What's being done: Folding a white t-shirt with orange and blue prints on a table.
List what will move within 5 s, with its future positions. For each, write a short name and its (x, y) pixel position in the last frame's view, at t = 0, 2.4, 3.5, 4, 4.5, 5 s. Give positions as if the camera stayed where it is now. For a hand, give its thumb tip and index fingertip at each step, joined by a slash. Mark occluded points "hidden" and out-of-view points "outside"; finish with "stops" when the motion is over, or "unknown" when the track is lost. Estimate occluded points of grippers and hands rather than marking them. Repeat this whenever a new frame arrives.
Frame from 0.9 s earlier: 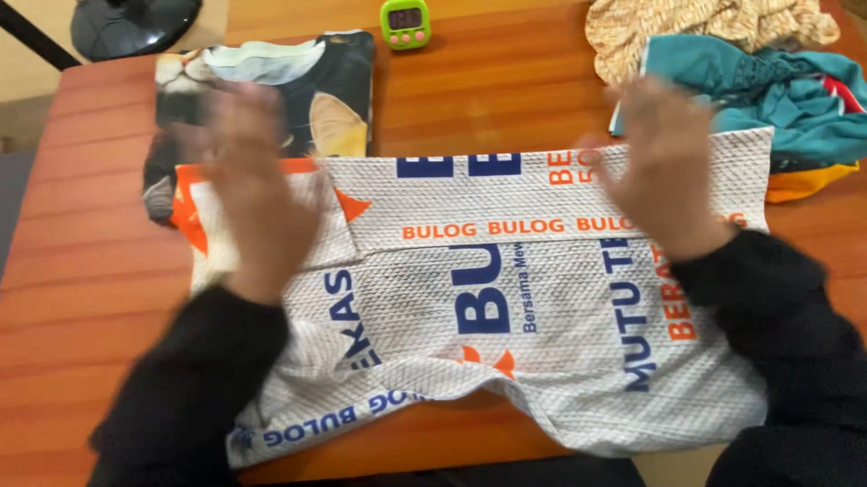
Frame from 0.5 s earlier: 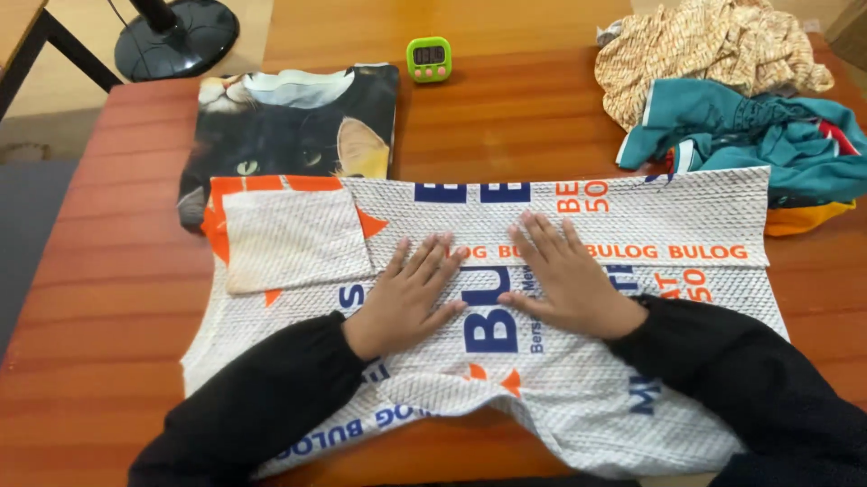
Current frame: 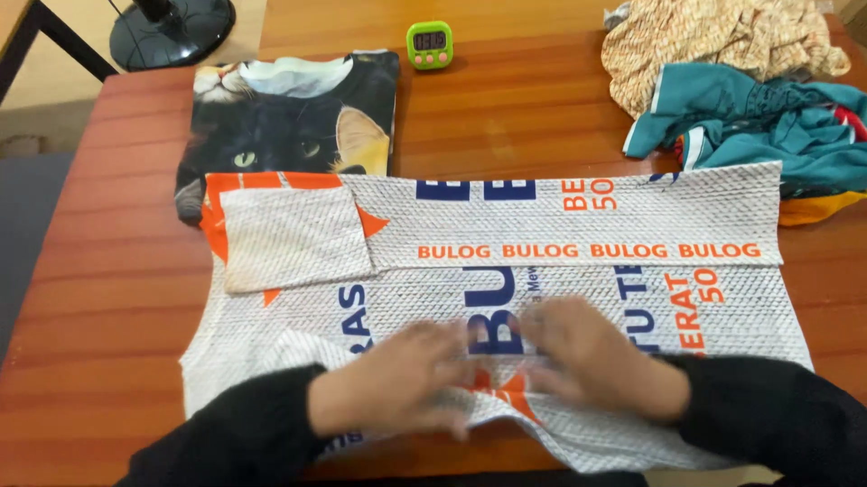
white t-shirt with orange and blue prints: (494, 308) (483, 276) (484, 284) (494, 281) stops
left hand: (464, 432)/(489, 368) (224, 196)/(222, 185) (424, 351)/(420, 285) (203, 390)/(182, 355) (195, 407)/(185, 394) (197, 400)/(185, 392)

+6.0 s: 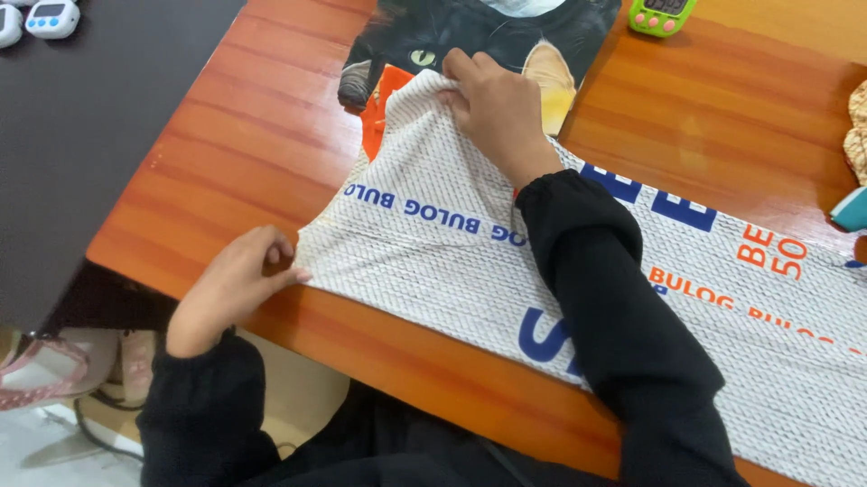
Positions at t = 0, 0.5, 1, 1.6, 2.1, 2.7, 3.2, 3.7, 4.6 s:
left hand: (307, 274)/(285, 260) (319, 225)/(303, 207) (322, 143)/(349, 144) (339, 220)/(350, 186) (341, 236)/(340, 193) (352, 162)/(344, 176) (355, 156)/(348, 167) (380, 164)/(369, 142) (434, 238)/(438, 184)
right hand: (438, 92)/(450, 77) (439, 102)/(458, 87) (388, 188)/(395, 176) (483, 281)/(478, 272) (492, 286)/(475, 271) (475, 222)/(475, 202) (483, 219)/(489, 202) (492, 225)/(492, 199) (443, 283)/(454, 218)

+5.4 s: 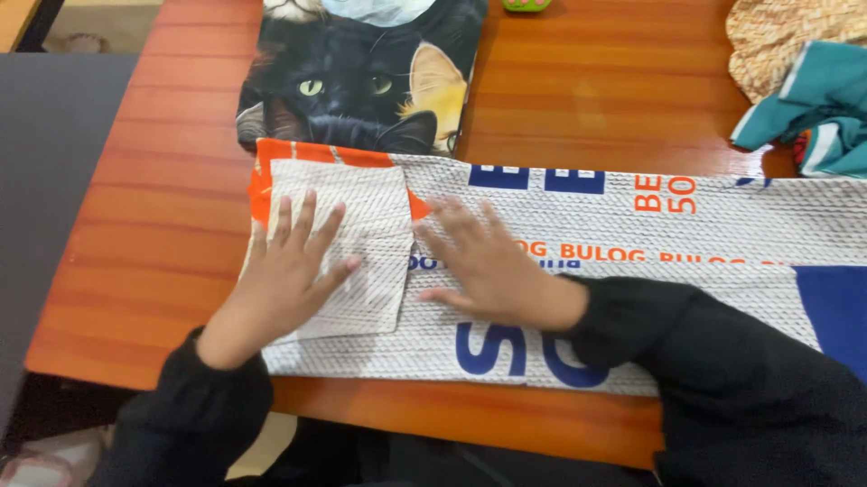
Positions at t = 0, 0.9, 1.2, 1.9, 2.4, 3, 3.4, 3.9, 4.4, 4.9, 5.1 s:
white t-shirt with orange and blue prints: (542, 273) (550, 296) (541, 296) (540, 290) (540, 290) (526, 290) (528, 291) (499, 288) (473, 299) stops
left hand: (354, 265)/(336, 203) (353, 247)/(335, 195) (398, 268)/(378, 269) (487, 290)/(496, 228) (467, 306)/(462, 245) (562, 273)/(564, 259) (654, 340)/(696, 292) (605, 325)/(621, 311) (613, 322)/(636, 299) (601, 335)/(613, 312) (581, 345)/(600, 318)
right hand: (422, 296)/(418, 221) (705, 264)/(729, 206) (771, 264)/(839, 231) (572, 286)/(575, 221) (666, 265)/(675, 209) outside (861, 300)/outside (632, 332)/(604, 280) (684, 199)/(693, 144) (632, 212)/(620, 192) (613, 211)/(604, 196)

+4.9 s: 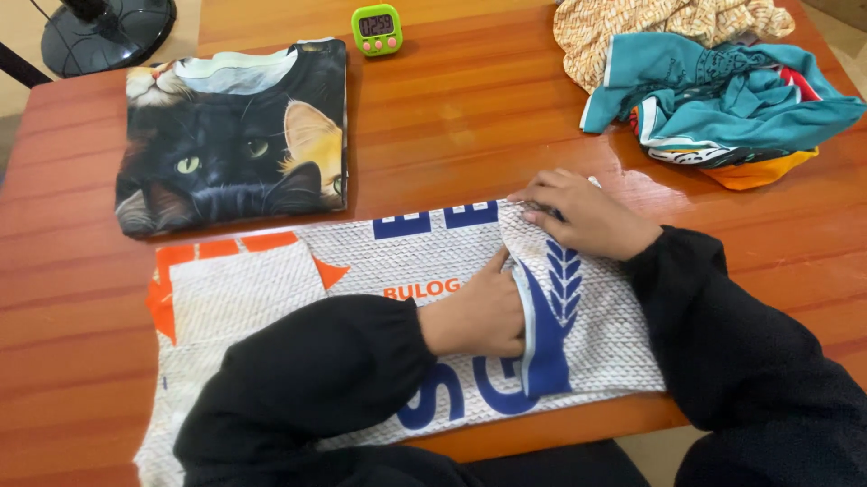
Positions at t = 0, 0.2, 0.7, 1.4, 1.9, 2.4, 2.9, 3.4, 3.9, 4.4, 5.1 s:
left hand: (526, 337)/(534, 312) (507, 351)/(519, 321) (477, 377)/(494, 332) (460, 380)/(482, 324) (458, 383)/(459, 329) (499, 404)/(525, 353) (496, 429)/(531, 380) (478, 311)/(469, 241) (471, 306)/(447, 227) stops
right hand: (526, 219)/(514, 203) (508, 221)/(499, 209) (472, 227)/(453, 199) (453, 222)/(451, 212) (447, 223)/(446, 206) (525, 283)/(487, 207) (527, 297)/(488, 211) (523, 311)/(498, 212) (517, 318)/(496, 213) (519, 312)/(497, 211) (518, 308)/(497, 217)

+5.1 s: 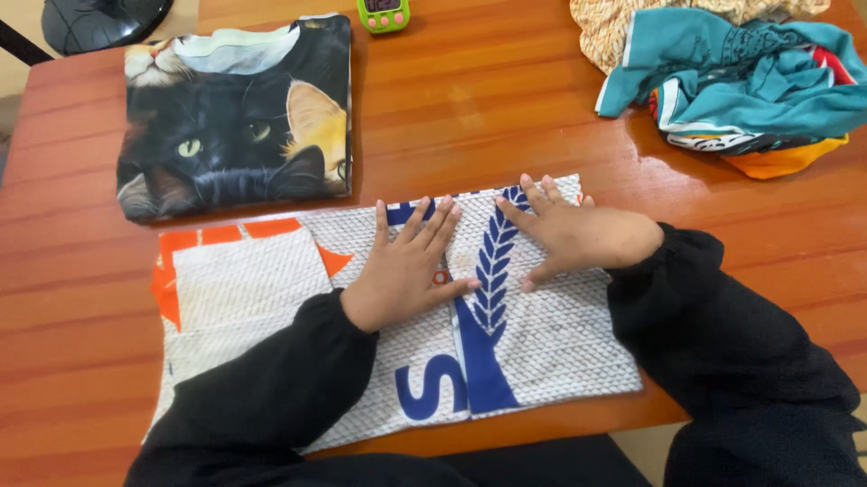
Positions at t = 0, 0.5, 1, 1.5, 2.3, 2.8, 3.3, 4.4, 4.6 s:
white t-shirt with orange and blue prints: (387, 317) (387, 317) (387, 317) (387, 317) (387, 317) (387, 317) (388, 312) (522, 256) (482, 270)
left hand: (476, 284)/(451, 206) (475, 288)/(451, 208) (474, 290)/(451, 210) (474, 289)/(451, 209) (475, 290)/(452, 212) (489, 291)/(482, 224) (602, 357)/(636, 351) (671, 331)/(699, 325) (552, 377)/(568, 367)
right hand: (525, 292)/(505, 198) (526, 295)/(503, 197) (526, 296)/(503, 196) (526, 295)/(503, 197) (524, 296)/(501, 197) (542, 218)/(535, 177) (559, 193)/(570, 173) (657, 25)/outside (504, 101)/(488, 76)

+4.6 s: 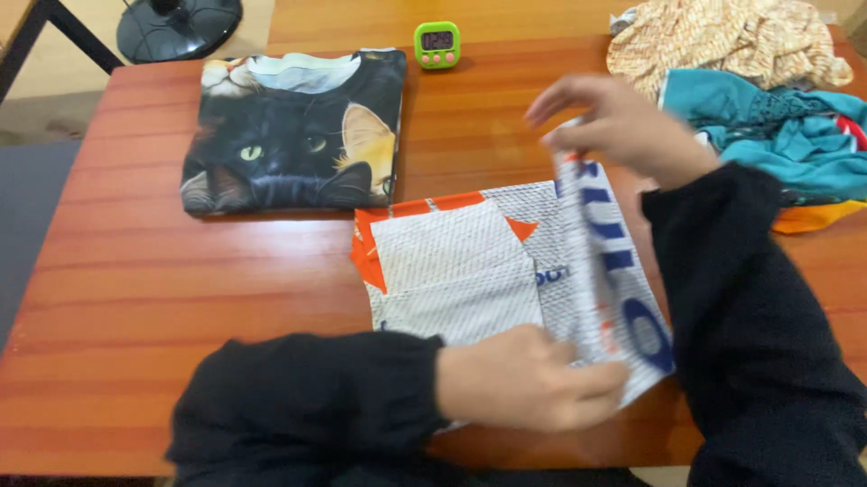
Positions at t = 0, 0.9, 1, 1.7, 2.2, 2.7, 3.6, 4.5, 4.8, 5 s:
white t-shirt with orange and blue prints: (515, 291) (483, 292) (479, 292) (479, 292) (479, 292) (486, 301) (514, 286) (590, 320) (552, 270) (542, 286)
left hand: (582, 392)/(599, 382) (407, 413)/(412, 406) (404, 420)/(410, 413) (414, 443)/(438, 418) (500, 262)/(480, 205) (459, 251)/(446, 200) (427, 381)/(432, 307) (353, 301)/(366, 277) (402, 161)/(394, 147) (452, 246)/(431, 194)
right hand: (551, 142)/(537, 121) (384, 213)/(389, 208) (383, 218)/(386, 212) (407, 164)/(409, 149) (499, 236)/(496, 200) (494, 299)/(495, 278) (618, 341)/(598, 325) (726, 321)/(720, 271) (680, 194)/(685, 154) (634, 222)/(652, 180)

